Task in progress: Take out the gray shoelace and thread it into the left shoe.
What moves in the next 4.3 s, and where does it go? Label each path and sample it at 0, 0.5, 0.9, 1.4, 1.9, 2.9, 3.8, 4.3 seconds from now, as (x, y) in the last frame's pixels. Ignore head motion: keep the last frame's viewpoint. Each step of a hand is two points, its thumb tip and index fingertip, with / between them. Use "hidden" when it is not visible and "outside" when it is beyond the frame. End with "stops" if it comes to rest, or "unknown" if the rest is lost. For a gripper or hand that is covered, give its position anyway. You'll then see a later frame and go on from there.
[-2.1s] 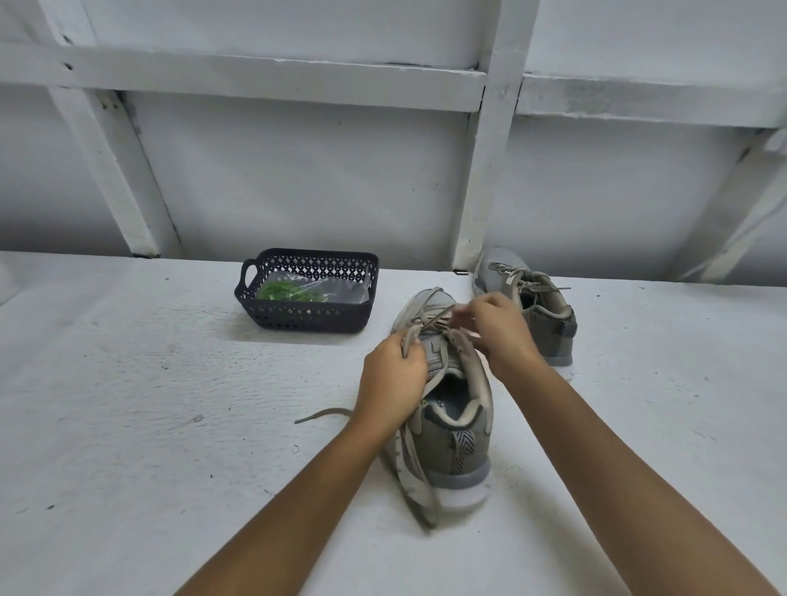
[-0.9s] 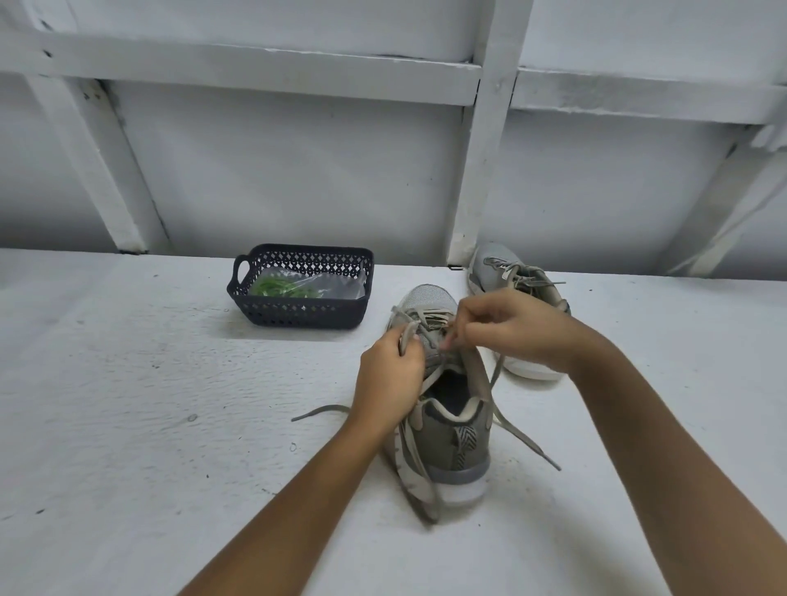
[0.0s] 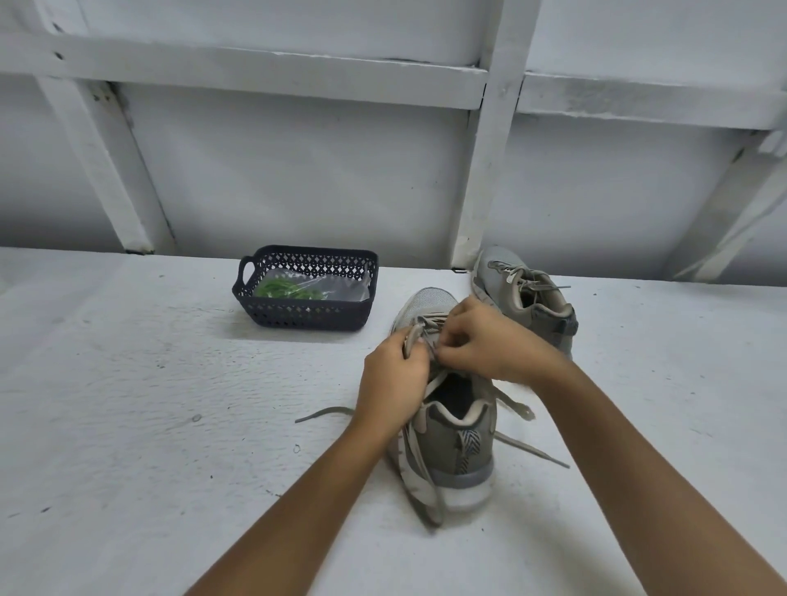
gray shoelace: (430, 332) (430, 332) (434, 328) (434, 327) (436, 329) (443, 348) (440, 284) (433, 314)
left hand: (417, 332)/(426, 355) (422, 316)/(429, 325) (419, 316)/(428, 323) (417, 311)/(423, 311) (423, 315)/(436, 321) (423, 339)/(427, 310) (403, 218)/(420, 230) (409, 235)/(417, 259)
right hand: (431, 351)/(440, 359) (434, 351)/(439, 354) (438, 348)/(439, 346) (439, 346)/(441, 347) (439, 350)/(439, 349) (449, 369)/(463, 384) (444, 262)/(410, 279) (468, 301)/(453, 287)

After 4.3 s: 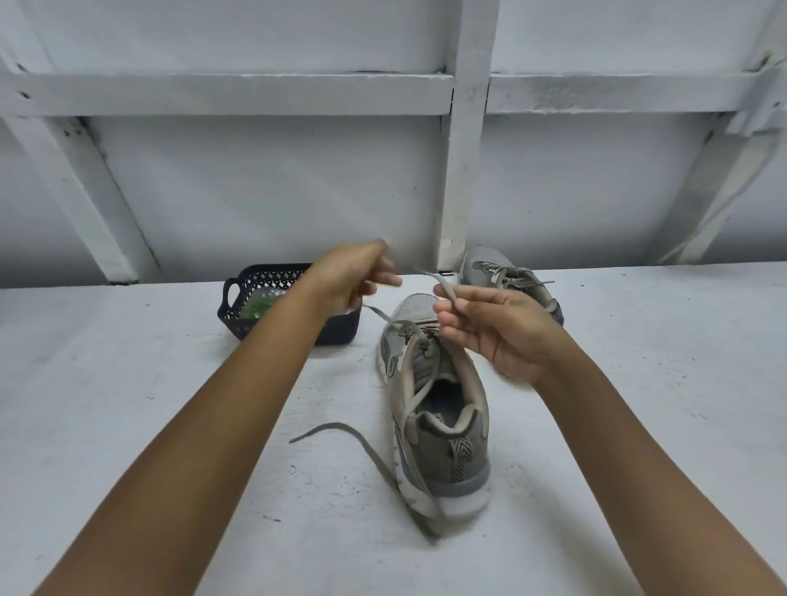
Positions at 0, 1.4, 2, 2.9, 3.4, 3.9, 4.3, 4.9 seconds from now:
gray shoelace: (418, 322) (423, 319) (423, 319) (440, 326) (408, 338) (443, 323) (443, 325) (430, 343)
left hand: (389, 245)/(398, 268) (434, 346)/(446, 337) (445, 344)/(446, 331) (423, 326)/(420, 328) (300, 299)/(298, 304) (427, 324)/(419, 319) (436, 330)/(436, 338) (426, 382)/(416, 388)
right hand: (452, 306)/(435, 293) (451, 321)/(449, 316) (447, 325)/(445, 317) (462, 328)/(461, 331) (480, 321)/(476, 319) (475, 313)/(474, 319) (469, 309)/(464, 320) (451, 332)/(463, 331)

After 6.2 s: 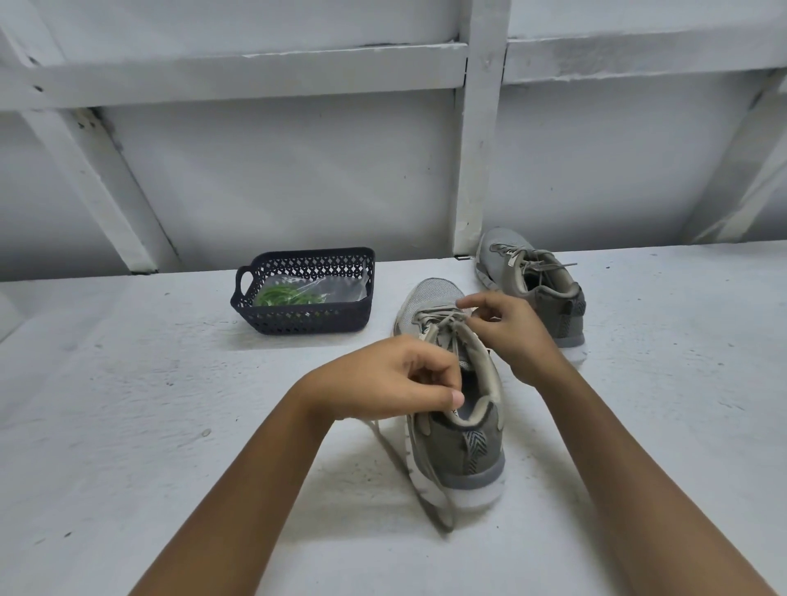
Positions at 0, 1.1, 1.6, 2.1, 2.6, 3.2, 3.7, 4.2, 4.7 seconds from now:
gray shoelace: (445, 329) (445, 341) (442, 337) (426, 306) (416, 295) (410, 284) (407, 306) (422, 307) (426, 308)
left hand: (468, 397)/(460, 410) (464, 459)/(446, 473) (445, 388)/(421, 355) (394, 259)/(409, 253) (379, 219)/(384, 220) (391, 319)/(413, 308) (390, 309)/(391, 305) (418, 316)/(419, 312) (421, 315)/(425, 315)
right hand: (458, 318)/(455, 308) (474, 321)/(456, 314) (474, 321)/(460, 317) (471, 278)/(458, 292) (417, 237)/(409, 272) (449, 214)/(439, 236) (423, 318)/(439, 338) (434, 331)/(431, 333) (435, 330)/(429, 334)

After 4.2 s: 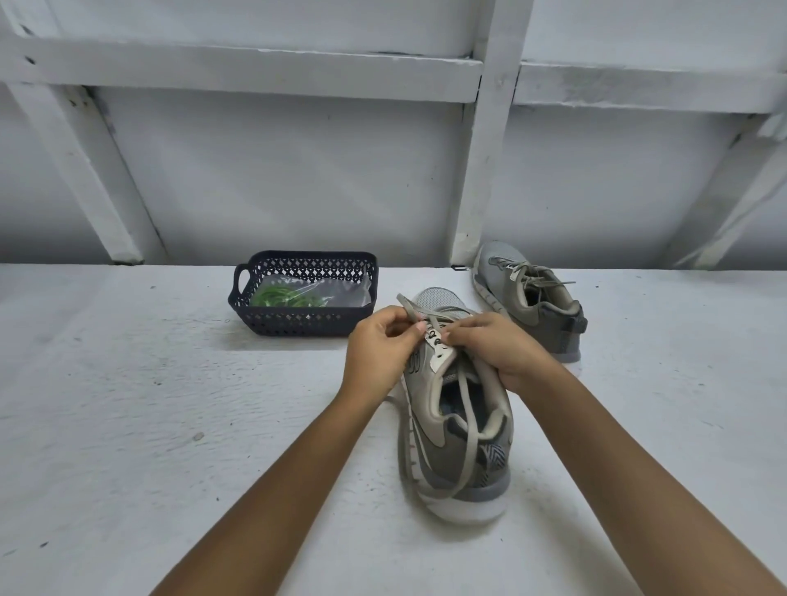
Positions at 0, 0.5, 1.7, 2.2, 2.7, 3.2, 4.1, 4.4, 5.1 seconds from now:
gray shoelace: (428, 316) (431, 317) (452, 325) (451, 344) (448, 336) (441, 336) (472, 298) (462, 314) (472, 308)
left hand: (424, 325)/(427, 322) (427, 324)/(431, 324) (428, 356)/(412, 308) (427, 353)/(414, 312) (427, 354)/(414, 313) (428, 354)/(416, 315) (499, 348)/(489, 342) (461, 288)/(479, 305) (467, 304)/(446, 341)
right hand: (438, 341)/(437, 342) (439, 340)/(435, 343) (513, 286)/(516, 290) (502, 339)/(496, 349) (450, 334)/(452, 344) (436, 346)/(440, 342) (459, 253)/(430, 238) (462, 255)/(437, 269) (492, 308)/(485, 307)

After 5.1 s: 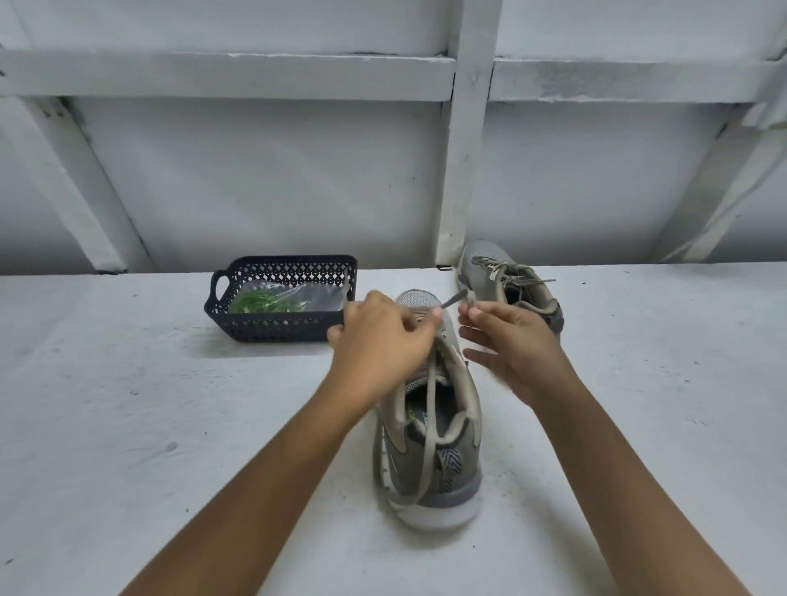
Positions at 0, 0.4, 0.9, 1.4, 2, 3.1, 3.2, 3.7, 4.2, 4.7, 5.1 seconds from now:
gray shoelace: (445, 310) (432, 314) (432, 316) (430, 316) (430, 319) (439, 330) (442, 329) (426, 347) (424, 348) (421, 355) (396, 352)
left hand: (439, 306)/(419, 344) (453, 338)/(448, 351) (445, 351)/(454, 360) (439, 348)/(453, 359) (427, 340)/(428, 341) (428, 335)/(421, 325) (429, 332)/(425, 327) (435, 379)/(425, 394) (450, 415)/(454, 428) (443, 396)/(434, 435) (379, 310)/(384, 343)
right hand: (465, 309)/(457, 309) (455, 325)/(453, 319) (453, 327)/(452, 318) (448, 328)/(449, 321) (436, 326)/(441, 338) (468, 318)/(464, 323) (468, 320)/(465, 324) (440, 335)/(443, 339) (442, 336)/(446, 336) (442, 337)/(437, 336) (443, 335)/(437, 336)

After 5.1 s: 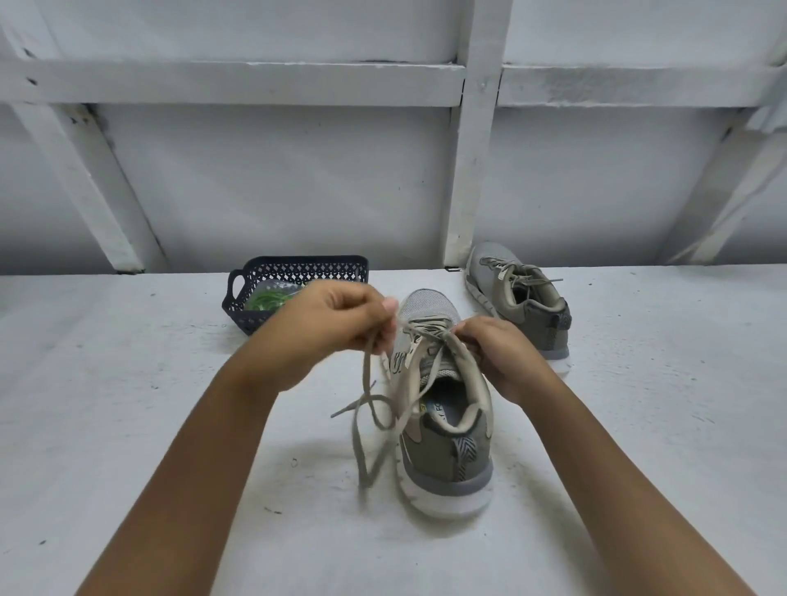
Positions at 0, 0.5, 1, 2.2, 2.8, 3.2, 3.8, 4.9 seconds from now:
gray shoelace: (412, 344) (392, 270) (413, 289) (415, 313) (416, 314) (419, 314) (424, 315) (430, 322)
left hand: (396, 303)/(400, 335) (372, 208)/(413, 212) (412, 310)/(430, 326) (405, 317)/(409, 308) (411, 319)/(412, 316) (414, 322)/(419, 319) (416, 323)/(421, 323) (429, 351)/(432, 349)
right hand: (453, 332)/(447, 333) (374, 334)/(359, 327) (438, 235)/(427, 251) (424, 329)/(433, 351) (426, 338)/(423, 346) (426, 337)/(422, 344) (427, 334)/(418, 346) (430, 341)/(424, 343)

